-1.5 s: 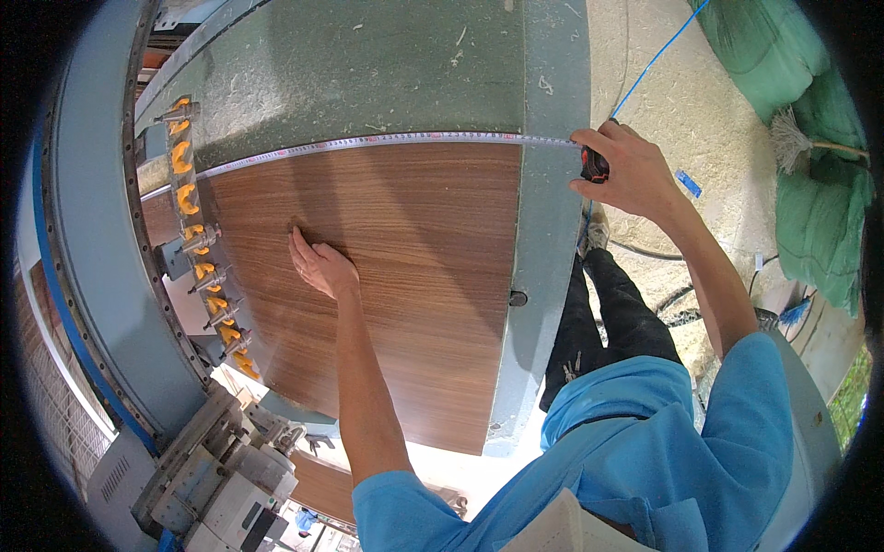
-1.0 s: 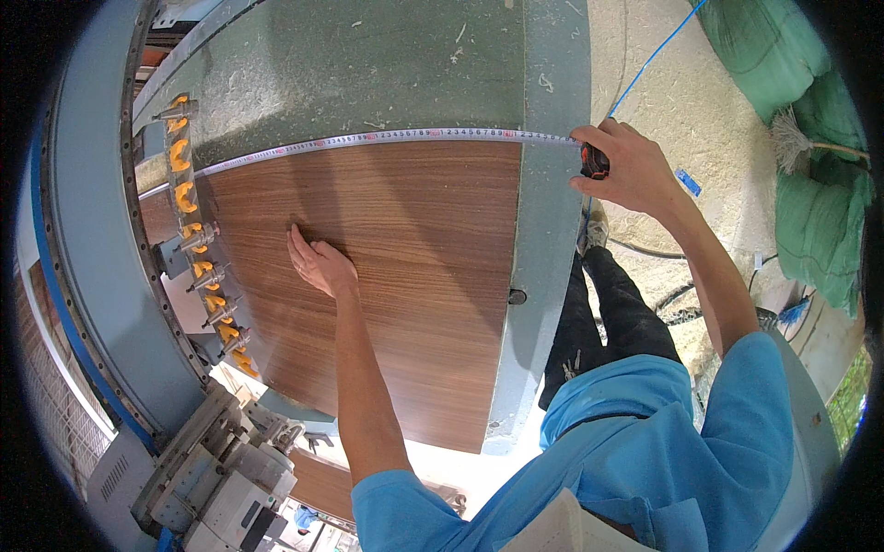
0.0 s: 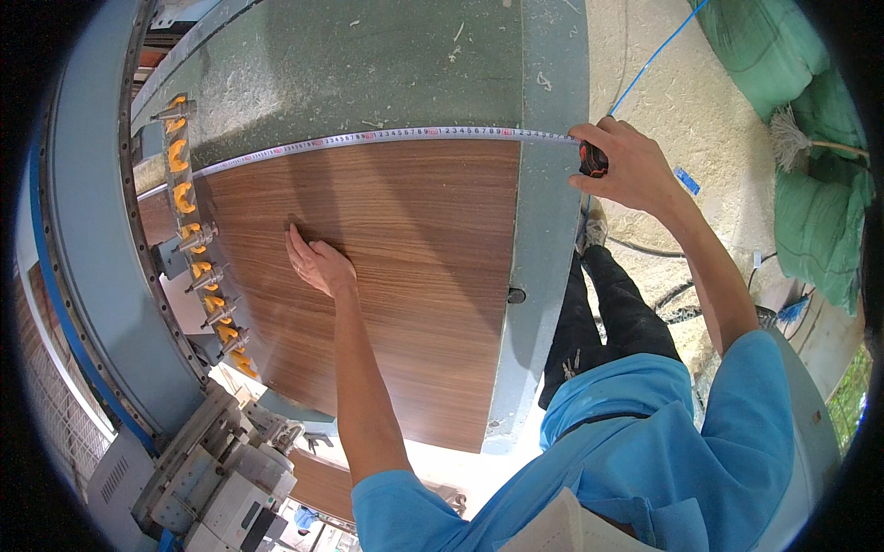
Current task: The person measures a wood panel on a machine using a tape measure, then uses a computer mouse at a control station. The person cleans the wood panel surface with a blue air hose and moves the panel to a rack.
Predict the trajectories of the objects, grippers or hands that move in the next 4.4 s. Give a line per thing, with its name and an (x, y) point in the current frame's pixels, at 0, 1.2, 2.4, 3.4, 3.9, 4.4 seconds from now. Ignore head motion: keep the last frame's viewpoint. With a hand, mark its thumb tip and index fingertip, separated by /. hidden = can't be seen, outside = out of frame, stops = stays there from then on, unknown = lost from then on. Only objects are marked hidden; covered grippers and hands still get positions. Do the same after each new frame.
black and orange tape measure: (593, 160) (595, 158) (599, 206) (612, 180) (599, 180) (596, 184)
right hand: (580, 179)/(578, 136) (580, 178)/(578, 136) (584, 230)/(576, 206) (595, 206)/(583, 176) (591, 207)/(585, 170) (585, 210)/(579, 166)

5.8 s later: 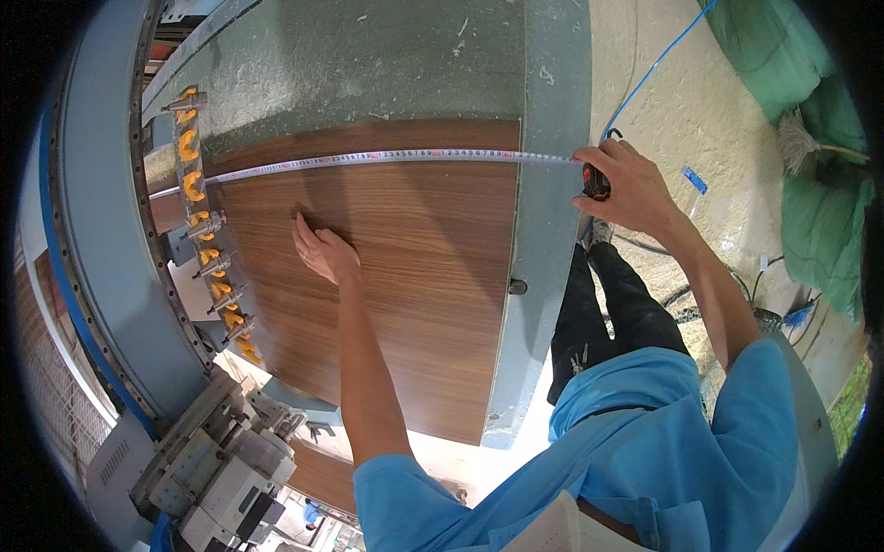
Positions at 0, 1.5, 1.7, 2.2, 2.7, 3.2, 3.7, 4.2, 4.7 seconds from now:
black and orange tape measure: (595, 182) (598, 183) (597, 176) (596, 179) (552, 251) (682, 296) (720, 346) (727, 308) (648, 365)
left hand: (315, 230)/(298, 214) (321, 230)/(303, 215) (320, 227)/(302, 213) (328, 220)/(307, 209) (290, 165)/(299, 157) (315, 134)/(327, 125) (439, 120)/(456, 123) (631, 295)/(649, 283) (598, 393)/(610, 372)
right hand: (583, 203)/(581, 158) (587, 202)/(585, 161) (586, 200)/(585, 159) (581, 201)/(578, 179) (529, 233)/(524, 231) (678, 278)/(665, 266) (720, 319)/(703, 309) (721, 298)/(703, 290) (645, 388)/(630, 369)

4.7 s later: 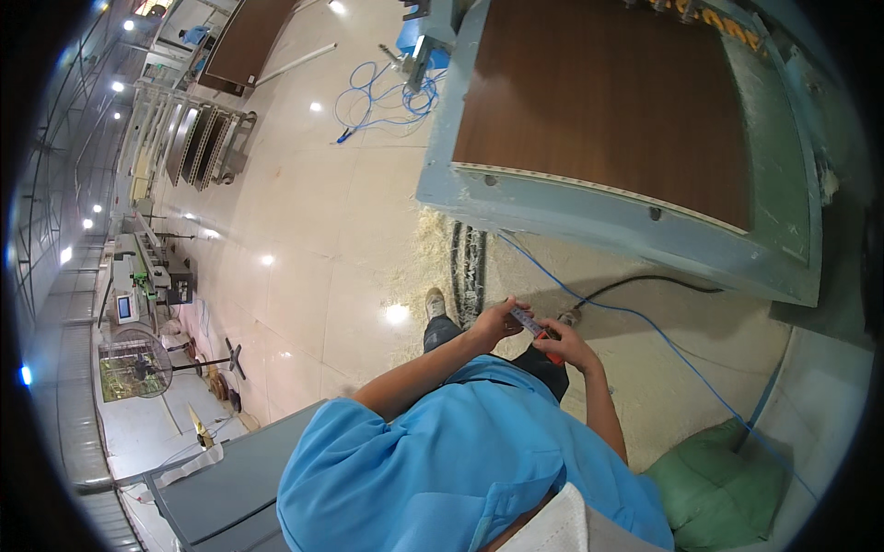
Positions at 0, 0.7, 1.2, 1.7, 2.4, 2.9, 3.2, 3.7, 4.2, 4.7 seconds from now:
black and orange tape measure: (548, 344) (363, 271) (317, 189) (275, 129) (277, 75) (261, 95) (249, 106) (245, 131) (223, 218) (210, 283)
left hand: (511, 296)/(526, 307) (352, 260)/(368, 264) (312, 179)/(333, 185) (272, 128)/(288, 124) (278, 67)/(287, 72) (265, 87)/(269, 98) (250, 99)/(258, 101) (253, 122)/(253, 122) (239, 207)/(242, 209) (223, 303)/(228, 302)
right hand: (534, 345)/(535, 327) (344, 275)/(356, 263) (300, 189)/(310, 182) (264, 135)/(267, 125) (267, 78)/(279, 70) (252, 92)/(268, 89) (243, 101)/(254, 100) (234, 127)/(247, 126) (211, 210)/(222, 216) (203, 278)/(212, 285)

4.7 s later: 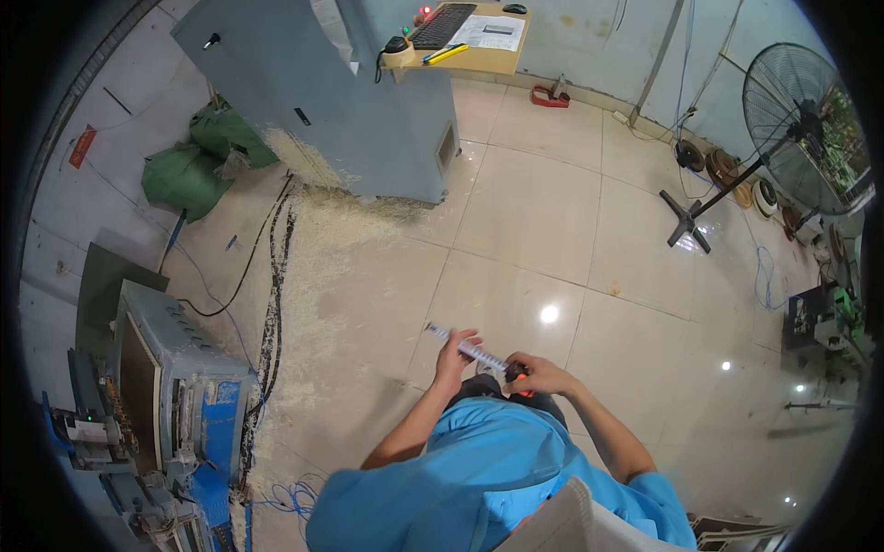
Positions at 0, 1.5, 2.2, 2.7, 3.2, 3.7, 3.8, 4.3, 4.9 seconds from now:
black and orange tape measure: (518, 375) (546, 122) (567, 119) (563, 111) (549, 79) (475, 80) (469, 82) (462, 86) (457, 84)
left hand: (454, 330)/(475, 331) (512, 154)/(513, 164) (537, 155)/(532, 159) (552, 113)/(556, 117) (542, 68)/(524, 84) (481, 75)/(459, 81) (475, 78)/(453, 81) (474, 86)/(446, 85) (471, 85)/(446, 84)
right hand: (507, 392)/(507, 371) (556, 124)/(546, 128) (579, 106)/(563, 120) (574, 104)/(545, 112) (564, 82)/(537, 83) (555, 54)/(544, 58) (547, 39)/(538, 40) (516, 11)/outside (507, 22)/(499, 7)

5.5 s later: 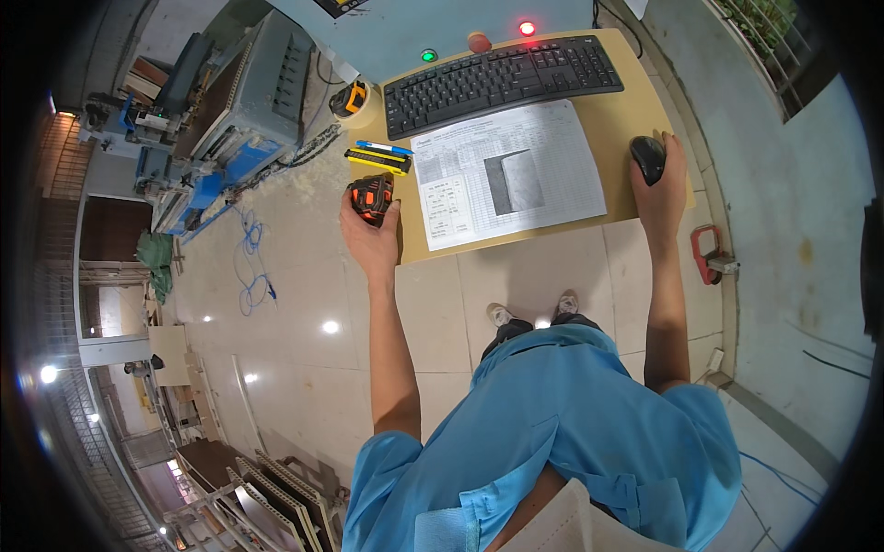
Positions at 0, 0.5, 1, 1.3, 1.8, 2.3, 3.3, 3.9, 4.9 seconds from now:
left hand: (396, 205)/(349, 192) (397, 207)/(353, 194) (414, 205)/(364, 188) (419, 202)/(366, 190) (411, 209)/(366, 188) (416, 210)/(371, 185) (410, 206)/(367, 187) stops
right hand: (639, 161)/(665, 134) (637, 162)/(664, 135) (656, 152)/(681, 136) (666, 154)/(686, 136) (662, 150)/(680, 125) (631, 162)/(661, 126) (640, 164)/(647, 143) (641, 162)/(648, 142) (643, 154)/(670, 137)

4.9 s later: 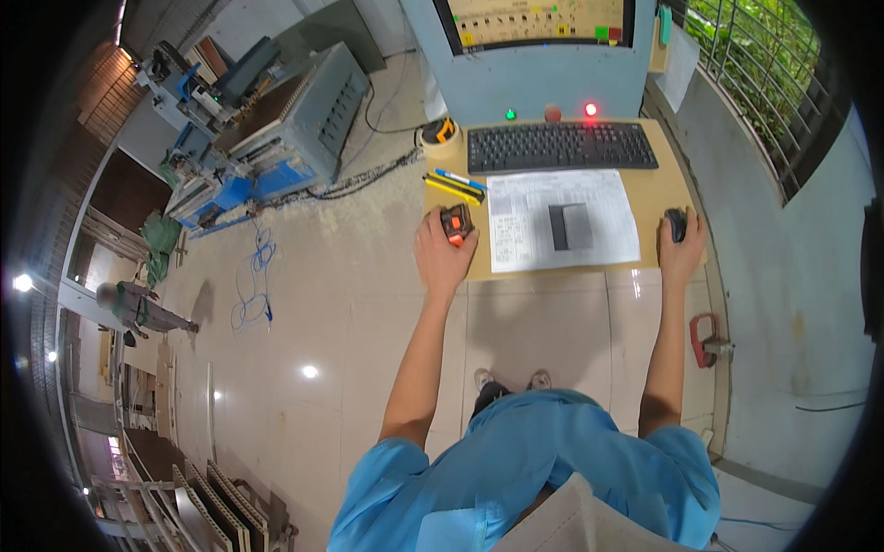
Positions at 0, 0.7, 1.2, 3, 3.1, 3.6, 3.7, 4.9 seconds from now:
strip of white printed labels: hidden hidden hidden (464, 52) (464, 52) (466, 43) (457, 43) (437, 37)
left hand: (474, 235)/(439, 210) (475, 234)/(440, 209) (477, 233)/(441, 209) (353, 164)/(374, 165) (356, 161)/(375, 162) (390, 100)/(410, 92) (402, 83)/(423, 71) (410, 36)/(431, 34)
right hand: (668, 222)/(689, 208) (667, 223)/(687, 208) (668, 220)/(688, 205) (424, 155)/(448, 148) (427, 145)/(452, 139) (438, 85)/(447, 86) (429, 87)/(435, 89) (416, 93)/(422, 97)

